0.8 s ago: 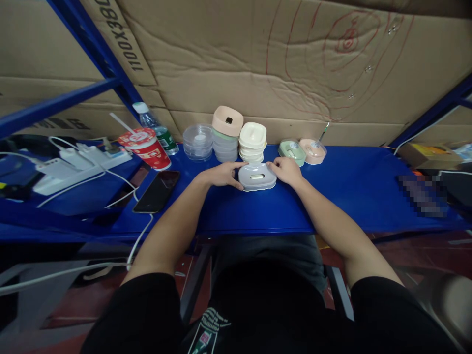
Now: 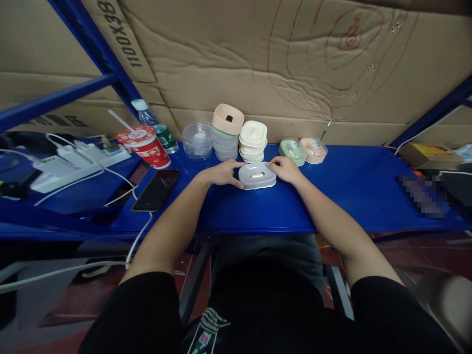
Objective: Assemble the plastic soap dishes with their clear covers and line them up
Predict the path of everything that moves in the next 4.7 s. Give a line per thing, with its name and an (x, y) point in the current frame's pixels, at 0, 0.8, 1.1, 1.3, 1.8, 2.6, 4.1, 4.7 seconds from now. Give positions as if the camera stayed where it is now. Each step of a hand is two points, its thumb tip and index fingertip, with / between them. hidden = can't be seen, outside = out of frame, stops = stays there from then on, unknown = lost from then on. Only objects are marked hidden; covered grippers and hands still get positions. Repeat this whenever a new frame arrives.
clear plastic cover: (198, 136) (200, 136) (199, 136) (197, 134) (190, 107) (257, 168) (262, 170) (263, 171)
left hand: (244, 189)/(250, 165) (208, 142)/(199, 133) (203, 141)/(199, 138) (200, 138)/(198, 135) (179, 119)/(183, 123) (245, 157)/(238, 172) (254, 168)/(248, 165) (254, 179)/(250, 166)
right hand: (267, 164)/(269, 168) (264, 169)/(266, 169) (264, 170)/(265, 169) (264, 170)/(265, 169) (265, 161)/(267, 160) (268, 152)/(278, 171) (269, 159)/(276, 171) (269, 160)/(274, 170)

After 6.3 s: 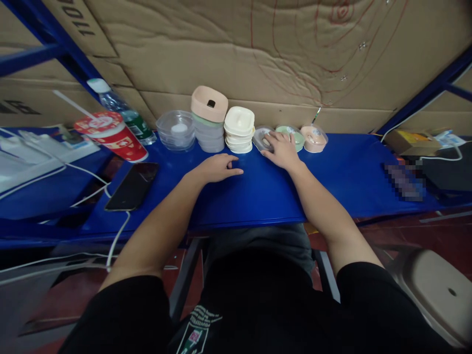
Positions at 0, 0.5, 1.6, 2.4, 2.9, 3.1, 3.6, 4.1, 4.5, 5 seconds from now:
lavender soap dish: (264, 142) (281, 139) (289, 140) stops
clear plastic cover: (264, 139) (281, 136) (289, 136) stops
green soap dish with clear cover: (291, 137) (305, 138) (311, 139) stops
pink soap dish with clear cover: (313, 139) (327, 140) (334, 140) stops
cream soap dish base: hidden hidden (240, 117) (256, 141) (252, 141) (251, 141) (248, 160) (246, 183) stops
cream soap dish base: hidden hidden hidden hidden (255, 138) (256, 140) (280, 155) (266, 145) stops
pink slotted soap tray: (209, 103) (209, 103) (209, 103) (209, 103) (209, 103) (209, 103) (209, 103) (207, 101) (204, 101) (249, 159)
left hand: (242, 171)/(238, 160) (242, 172)/(239, 161) (244, 168)/(242, 157) (239, 163)/(237, 151) (241, 166)/(240, 154) (243, 168)/(242, 155) (236, 159)/(237, 154) (215, 128)/(200, 104) (213, 124)/(194, 111) (233, 171)/(226, 154)
right hand: (263, 150)/(264, 136) (278, 143)/(281, 132) (251, 139)/(246, 130) (253, 157)/(253, 152) (253, 152)/(253, 147) (252, 153)/(252, 146) (240, 175)/(245, 170) (231, 189)/(229, 178) (256, 159)/(257, 151) (266, 147)/(266, 147)

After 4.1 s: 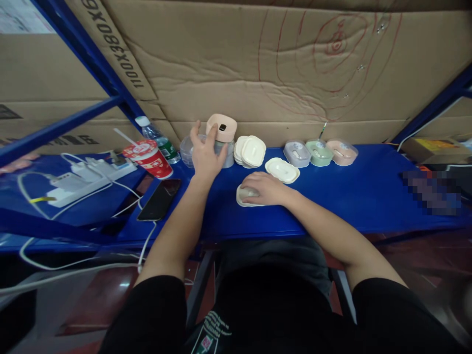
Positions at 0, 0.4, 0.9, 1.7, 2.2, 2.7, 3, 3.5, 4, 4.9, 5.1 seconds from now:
cream soap dish base: (253, 196) (255, 198) (255, 198) (255, 198) (257, 204) (259, 206) (258, 202) (260, 201) hidden hidden hidden
pink slotted soap tray: (222, 127) (219, 127) (258, 174) (256, 189) (258, 190) (260, 192) (259, 188) (260, 186) (255, 188) stops
left hand: (229, 147)/(216, 129) (226, 145)/(211, 135) (244, 186)/(238, 170) (241, 204)/(254, 177) (240, 201)/(256, 180) (246, 205)/(257, 180) (247, 200)/(260, 177) (257, 198)/(253, 172) (248, 192)/(246, 176) (200, 153)/(195, 151) (200, 152)/(194, 151)
right hand: (242, 202)/(240, 192) (266, 174)/(266, 166) (275, 162)/(275, 162) (259, 190)/(264, 180) (269, 178)/(270, 181) (265, 184)/(264, 182) (264, 181)/(263, 179) (266, 177)/(262, 177) (262, 181)/(258, 179) stops

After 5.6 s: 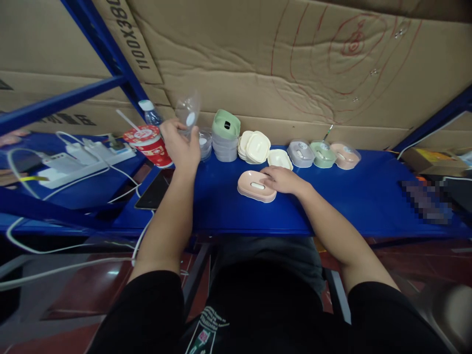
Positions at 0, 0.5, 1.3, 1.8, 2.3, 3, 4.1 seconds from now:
pink slotted soap tray: (257, 186) (257, 187) (257, 187) (259, 194) (265, 195) (262, 183) (259, 184)
clear plastic cover: (187, 112) (231, 132) (258, 179) (259, 187) (263, 187) (259, 178) (259, 178)
left hand: (198, 132)/(192, 128) (220, 133)/(221, 129) (250, 163)/(248, 172) (256, 174)/(250, 178) (256, 208)/(268, 168) (259, 196)/(259, 163) (256, 199)/(260, 162)
right hand: (261, 180)/(259, 176) (268, 159)/(275, 134) (262, 169)/(266, 174) (262, 177)/(269, 183) (260, 189)/(260, 177) (260, 191)/(254, 164) (262, 199)/(254, 164)

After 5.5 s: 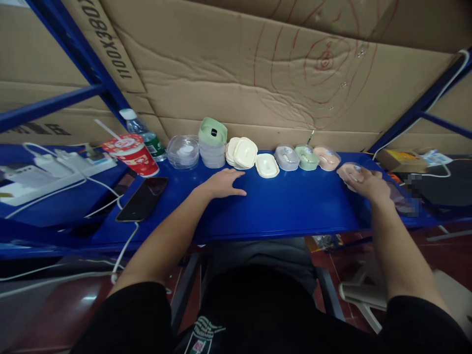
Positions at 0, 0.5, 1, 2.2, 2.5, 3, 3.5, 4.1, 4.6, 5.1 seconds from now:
cream soap dish base: (267, 166) (267, 166) (264, 161) (249, 183) (248, 189) (248, 192) (251, 194) (251, 194) hidden hidden
pink slotted soap tray: (354, 178) (346, 161) stops
clear plastic cover: (354, 174) (346, 157) stops
green slotted soap tray: (213, 132) (213, 132) (213, 132) (214, 132) (213, 131) (217, 123) (257, 165) (251, 189) stops
left hand: (246, 194)/(245, 174) (245, 190)/(244, 172) (243, 185)/(241, 167) (218, 152)/(211, 135) (214, 150)/(210, 142) (215, 148)/(208, 145) (234, 156)/(231, 165) (237, 189)/(227, 197) (240, 182)/(228, 194) (198, 157)/(191, 150)
right hand: (345, 177)/(362, 170) (351, 147)/(356, 141) (254, 177)/(252, 166) (264, 179)/(261, 176) (270, 184)/(264, 185) (259, 196)/(251, 183) (267, 165)/(273, 170) (257, 186)/(273, 194) (257, 179)/(271, 193) (257, 181)/(270, 192)

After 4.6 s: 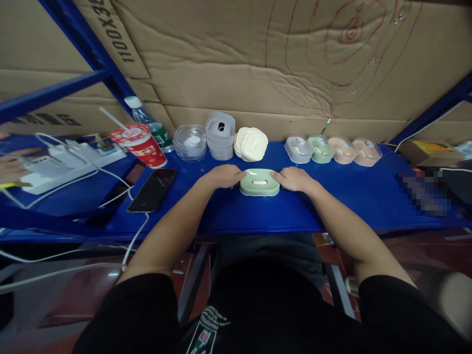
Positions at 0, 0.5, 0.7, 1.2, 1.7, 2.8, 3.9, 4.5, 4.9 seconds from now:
green slotted soap tray: (260, 182) (259, 182) (260, 182) (259, 182) (259, 182) (260, 183) (269, 179) (272, 160) (277, 155)
clear plastic cover: (190, 140) (192, 139) (191, 139) (190, 105) (263, 154) (260, 177) (269, 174) (273, 155) (278, 150)
left hand: (248, 175)/(236, 187) (205, 148)/(197, 141) (199, 153)/(198, 150) (186, 129)/(177, 126) (246, 152)/(247, 148) (250, 169)/(247, 175) (257, 178)/(252, 182) (257, 181)/(253, 175) (255, 180)/(255, 167)
right hand: (267, 172)/(280, 187) (267, 174)/(280, 186) (267, 174)/(280, 185) (271, 167)/(280, 178) (279, 154)/(277, 153) (269, 165)/(282, 185) (279, 158)/(284, 165) (283, 163)/(279, 156) (281, 166)/(277, 155)

